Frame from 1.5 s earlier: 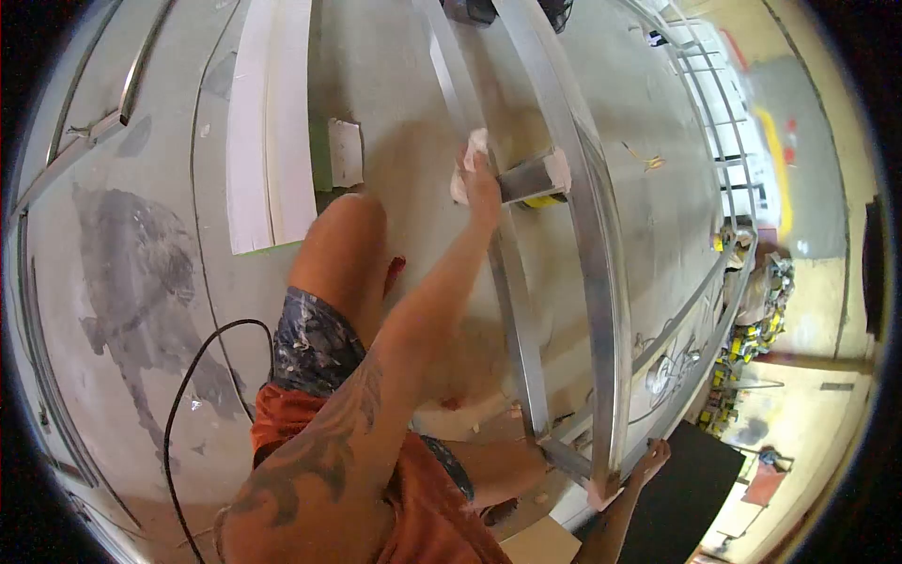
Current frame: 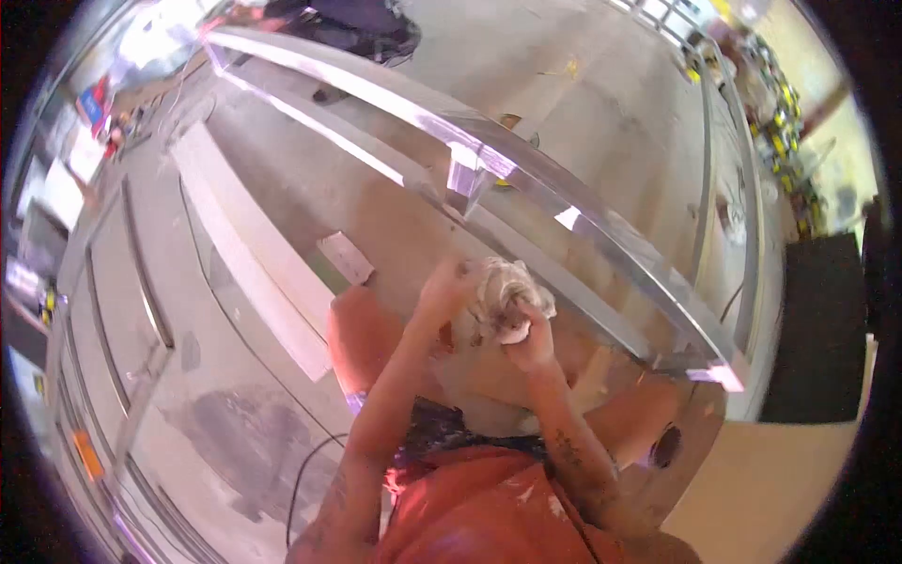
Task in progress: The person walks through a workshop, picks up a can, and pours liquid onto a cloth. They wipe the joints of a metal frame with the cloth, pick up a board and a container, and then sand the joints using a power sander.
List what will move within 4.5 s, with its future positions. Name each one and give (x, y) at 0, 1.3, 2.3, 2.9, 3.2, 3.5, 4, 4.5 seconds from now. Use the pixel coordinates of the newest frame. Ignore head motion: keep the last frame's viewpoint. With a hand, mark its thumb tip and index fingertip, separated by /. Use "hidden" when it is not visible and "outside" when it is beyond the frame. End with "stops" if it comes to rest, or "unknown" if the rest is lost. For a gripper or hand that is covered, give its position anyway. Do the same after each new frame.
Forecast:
stained white cloth: (507, 299) (433, 252) (477, 201) (483, 201) (485, 200) (479, 200) stops
left hand: (485, 271)/(466, 263) (463, 69)/(447, 68) (455, 70)/(445, 71) (446, 67)/(434, 75) (451, 66)/(440, 71) (434, 66)/(432, 62) (421, 60)/(416, 64) (428, 62)/(426, 70)
right hand: (529, 293)/(509, 280) (436, 258)/(444, 243) (492, 207)/(493, 202) (476, 223)/(493, 203) (475, 223)/(498, 201) (476, 223)/(493, 207) (470, 224)/(486, 209) (476, 214)/(486, 206)

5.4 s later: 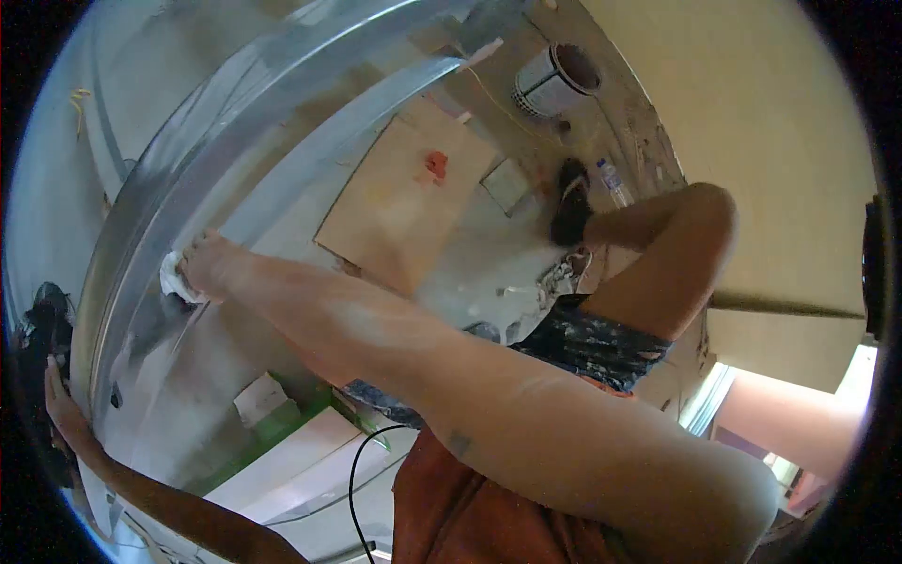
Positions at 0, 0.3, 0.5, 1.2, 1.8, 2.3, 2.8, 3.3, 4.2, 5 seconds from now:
stained white cloth: (175, 276) (174, 272) (173, 273) (177, 284) (191, 273) (177, 265) (181, 253) (136, 322) hidden (51, 368)
left hand: (55, 367)/(49, 351) (52, 358)/(55, 348) (49, 354)/(53, 345) (46, 348)/(54, 348) (49, 359)/(53, 355) (50, 363)/(54, 361) (51, 376)/(54, 366) (58, 384)/(63, 373) (44, 362)/(54, 373) (50, 368)/(52, 361)
right hand: (218, 296)/(195, 268) (199, 288)/(193, 268) (194, 280)/(189, 264) (190, 303)/(188, 280) (152, 270)/(148, 256) (143, 250)/(145, 238) (137, 254)/(144, 243) (109, 303)/(120, 294) (104, 221)/(117, 247) (47, 331)/(61, 343)

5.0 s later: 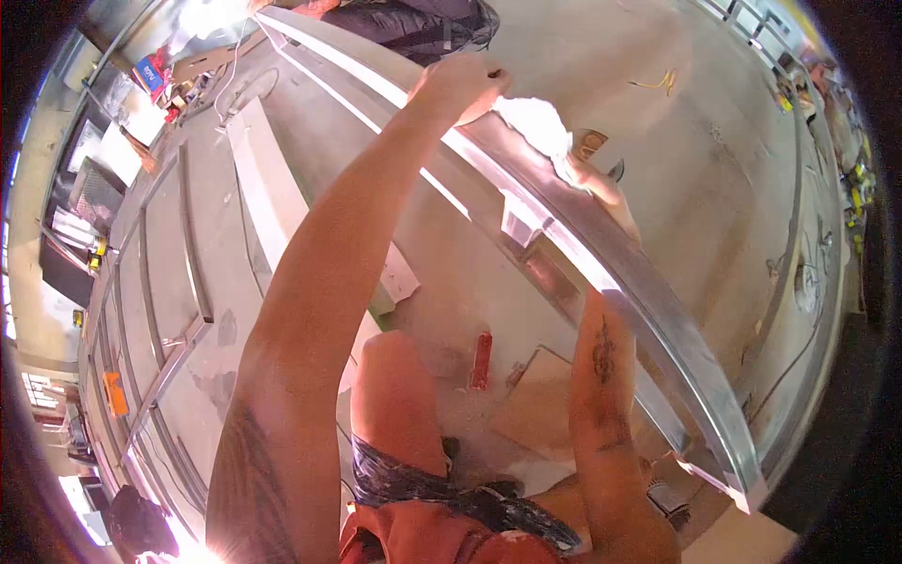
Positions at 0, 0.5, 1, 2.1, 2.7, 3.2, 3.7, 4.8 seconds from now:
stained white cloth: (538, 130) (555, 137) (561, 148) (492, 188) (529, 434) (523, 398) (535, 355) (562, 457)
wooden board with red smear: (543, 406) (543, 406) (543, 406) (543, 406) (543, 406) (543, 406) (590, 413) (583, 498)
left hand: (497, 78)/(495, 76) (499, 59)/(496, 71) (502, 66)/(492, 76) (499, 72)/(489, 83) (500, 84)/(501, 70) (525, 392)/(530, 385) (553, 359)/(555, 356) (600, 464)/(600, 449)
right hand: (588, 165)/(557, 156) (590, 175)/(564, 161) (621, 181)/(590, 178) (470, 206)/(484, 204) (551, 427)/(544, 423) (550, 429)/(546, 422) (539, 409)/(538, 408) (539, 516)/(538, 508)

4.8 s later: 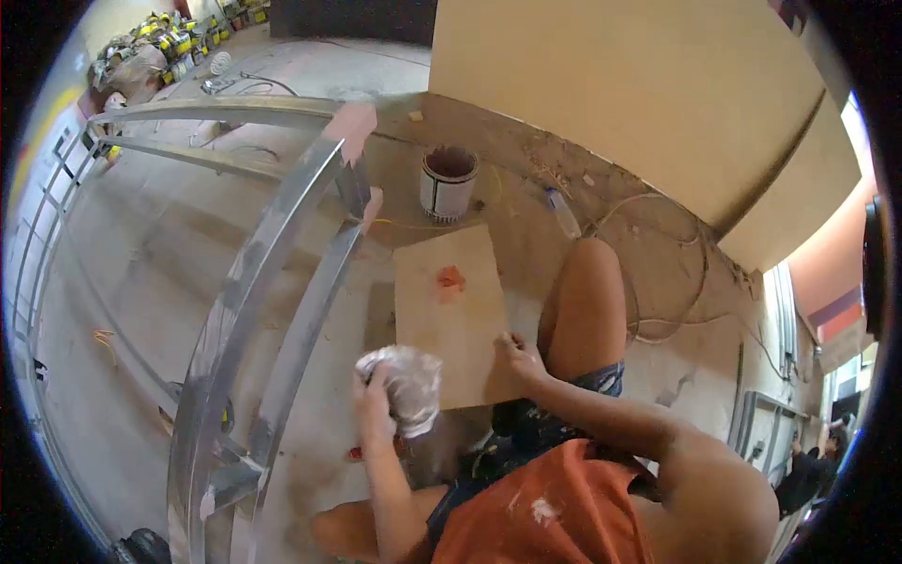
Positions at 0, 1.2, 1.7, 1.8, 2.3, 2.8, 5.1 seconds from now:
stained white cloth: (404, 388) (556, 125) (545, 149) stops
wooden board with red smear: (451, 317) (584, 116) (575, 124) (575, 114) stops
open white can of filler: (447, 185) (447, 185) (447, 185) (447, 185) (447, 172) (510, 107) (518, 101)
left hand: (381, 359)/(376, 355) (456, 242)/(449, 242) (437, 281)/(430, 276) (445, 240)/(424, 235) (460, 186)/(441, 183) (491, 101)/(479, 102) (278, 126)/(266, 136)
right hand: (501, 335)/(496, 338) (599, 142)/(597, 146) (589, 159)/(585, 163) (584, 161)/(587, 163) (481, 174)/(477, 165) (521, 135)/(523, 127) (526, 128)/(511, 129)

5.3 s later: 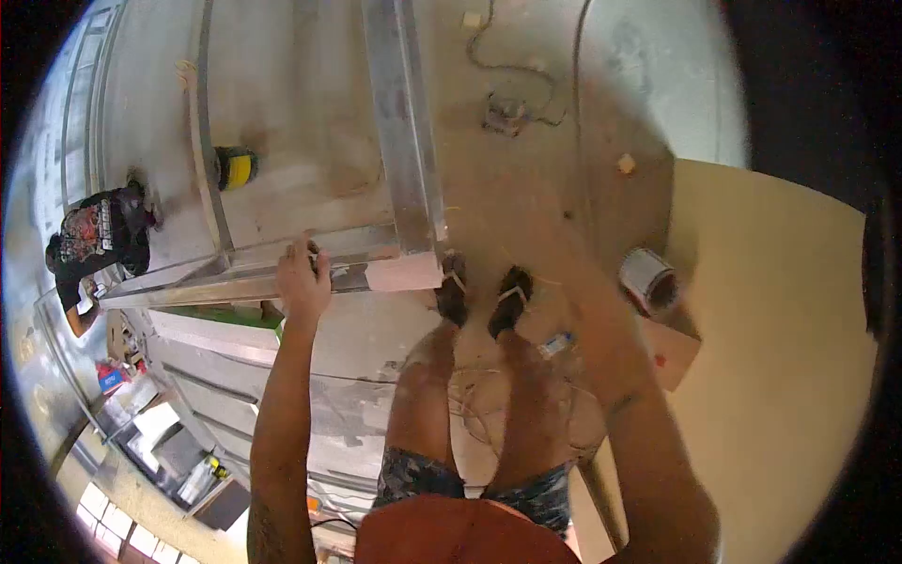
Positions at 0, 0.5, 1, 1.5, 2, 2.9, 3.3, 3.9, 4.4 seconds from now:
corded power sander: (506, 114) (506, 120) (562, 240) (588, 280) (605, 284) (488, 328) (414, 257) (399, 282) (406, 287)
left hand: (322, 262)/(314, 249) (316, 250)/(313, 241) (322, 266)/(317, 255) (380, 318)/(378, 304) (423, 321)/(418, 306) (248, 272)/(245, 260) (250, 276)/(246, 275) stops
right hand: (521, 205)/(525, 180) (506, 117)/(505, 95) (569, 286)/(561, 268) (597, 346)/(579, 330) (611, 343)/(589, 331) (456, 414)/(489, 386) (374, 318)/(370, 279) (370, 346)/(354, 315) (384, 351)/(347, 327)

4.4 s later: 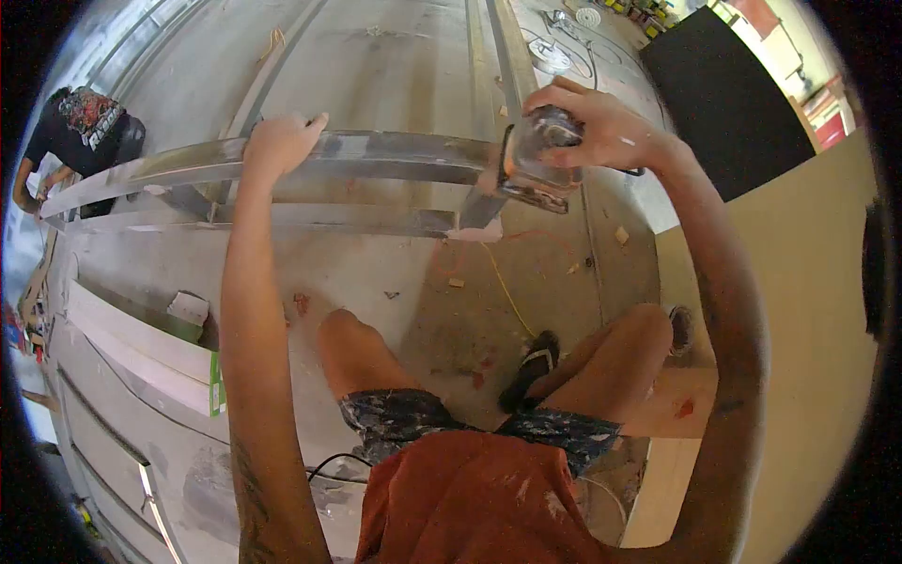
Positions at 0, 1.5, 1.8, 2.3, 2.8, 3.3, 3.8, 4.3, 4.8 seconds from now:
corded power sander: (540, 158) (556, 160) (520, 138) (546, 134) (540, 126) (543, 128) (547, 142) (551, 136) (567, 169)
left hand: (326, 112)/(297, 135) (324, 116)/(298, 136) (323, 115)/(298, 133) (325, 114)/(301, 134) (324, 114)/(297, 131) (323, 116)/(301, 131) (320, 116)/(297, 132) (333, 118)/(308, 130) (340, 111)/(314, 125)
right hand: (557, 150)/(531, 100) (573, 161)/(548, 108) (524, 126)/(514, 74) (554, 114)/(557, 69) (542, 104)/(544, 61) (548, 109)/(545, 63) (549, 128)/(536, 78) (554, 124)/(535, 75) (568, 165)/(545, 111)

